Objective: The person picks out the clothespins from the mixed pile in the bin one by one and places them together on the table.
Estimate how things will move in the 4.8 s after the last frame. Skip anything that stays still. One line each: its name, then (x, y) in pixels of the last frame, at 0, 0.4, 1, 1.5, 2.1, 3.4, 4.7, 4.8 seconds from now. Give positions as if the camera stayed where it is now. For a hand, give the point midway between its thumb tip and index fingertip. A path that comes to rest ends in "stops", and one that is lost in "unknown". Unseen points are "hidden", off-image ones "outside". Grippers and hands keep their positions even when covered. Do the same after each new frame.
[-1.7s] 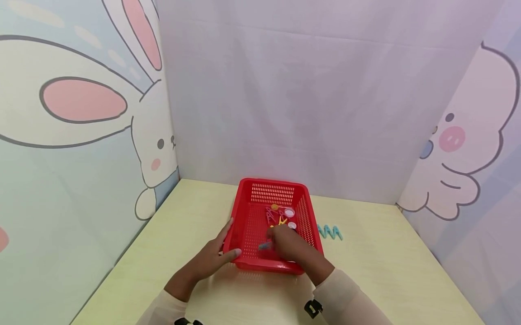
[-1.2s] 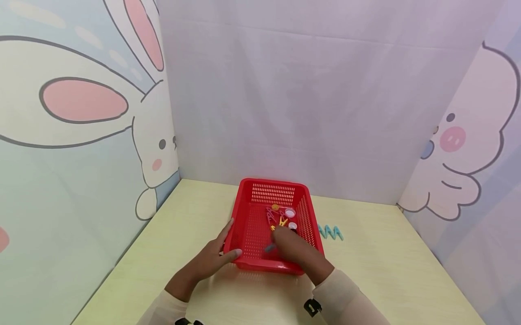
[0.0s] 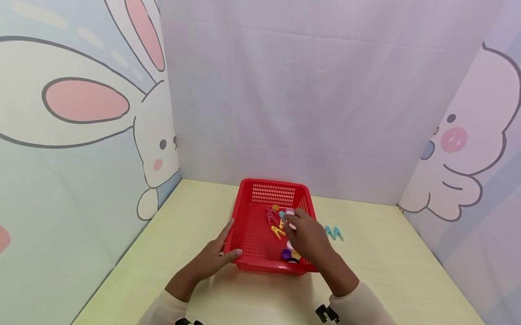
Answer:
teal clothespin: (282, 217) (306, 213) (328, 222) (329, 238) (326, 244) stops
right hand: (283, 228) (306, 221) (329, 228) (328, 241) (327, 250) (327, 254) (332, 233) (329, 230)

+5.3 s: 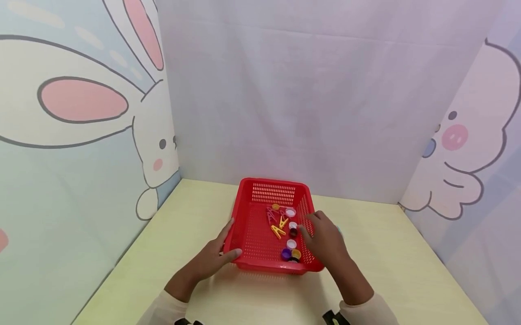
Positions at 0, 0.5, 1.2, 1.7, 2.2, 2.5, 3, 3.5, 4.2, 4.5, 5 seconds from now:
yellow clothespin: (278, 231) (278, 231) (278, 231) (278, 231) (276, 232) (275, 233) (273, 235) (272, 233) (274, 217) (280, 211) (309, 210)
right hand: (302, 227) (284, 244) (278, 253) (277, 253) (278, 255) (277, 256) (276, 255) (277, 246) (275, 228) (282, 224) (308, 217)

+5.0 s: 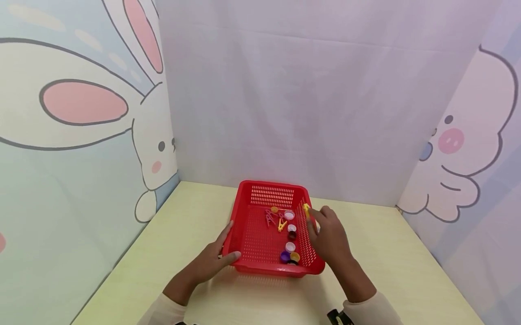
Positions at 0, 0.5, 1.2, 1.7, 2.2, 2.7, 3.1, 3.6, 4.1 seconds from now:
yellow clothespin: (309, 212) (332, 226) (336, 241) (335, 247) stops
right hand: (308, 219) (333, 232) (336, 249) (335, 252) (333, 254) (334, 256) (338, 255) (340, 246) (338, 237)

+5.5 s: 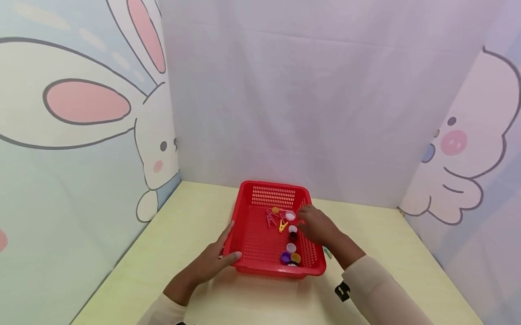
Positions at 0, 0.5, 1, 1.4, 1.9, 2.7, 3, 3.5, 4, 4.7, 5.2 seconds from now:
yellow clothespin: (283, 226) (283, 226) (283, 226) (282, 225) (282, 225) (279, 218) (278, 215) (281, 215) (278, 215) (310, 207) (340, 220)
right hand: (296, 228) (290, 233) (291, 241) (290, 246) (289, 246) (285, 236) (286, 233) (287, 227) (285, 227) (314, 217) (344, 227)

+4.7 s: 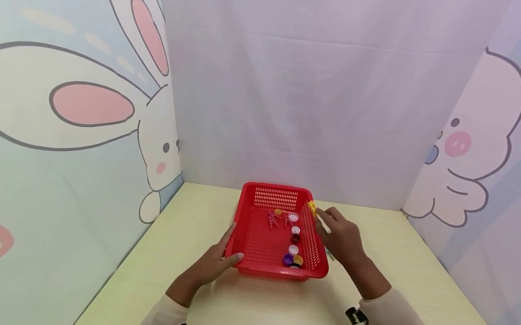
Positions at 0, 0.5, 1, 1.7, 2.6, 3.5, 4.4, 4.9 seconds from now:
yellow clothespin: (313, 209) (343, 222) (349, 238) (345, 248) (344, 252) (345, 252) hidden hidden
right hand: (317, 219) (347, 229) (352, 245) (349, 256) (347, 258) (354, 251) (337, 228) (309, 228)

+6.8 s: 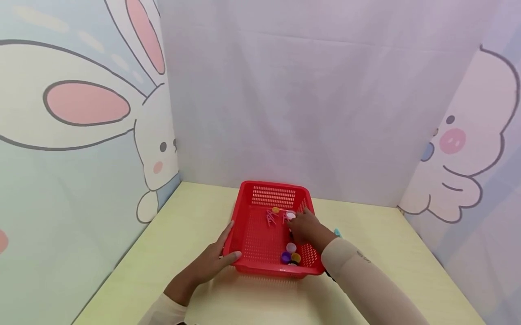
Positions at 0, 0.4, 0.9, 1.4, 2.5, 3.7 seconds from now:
pink clothespin: (285, 218) (285, 217) (282, 220) (286, 222) (276, 221) (306, 229)
right hand: (293, 243) (293, 244) (289, 240) (286, 237) (285, 240) (311, 248)

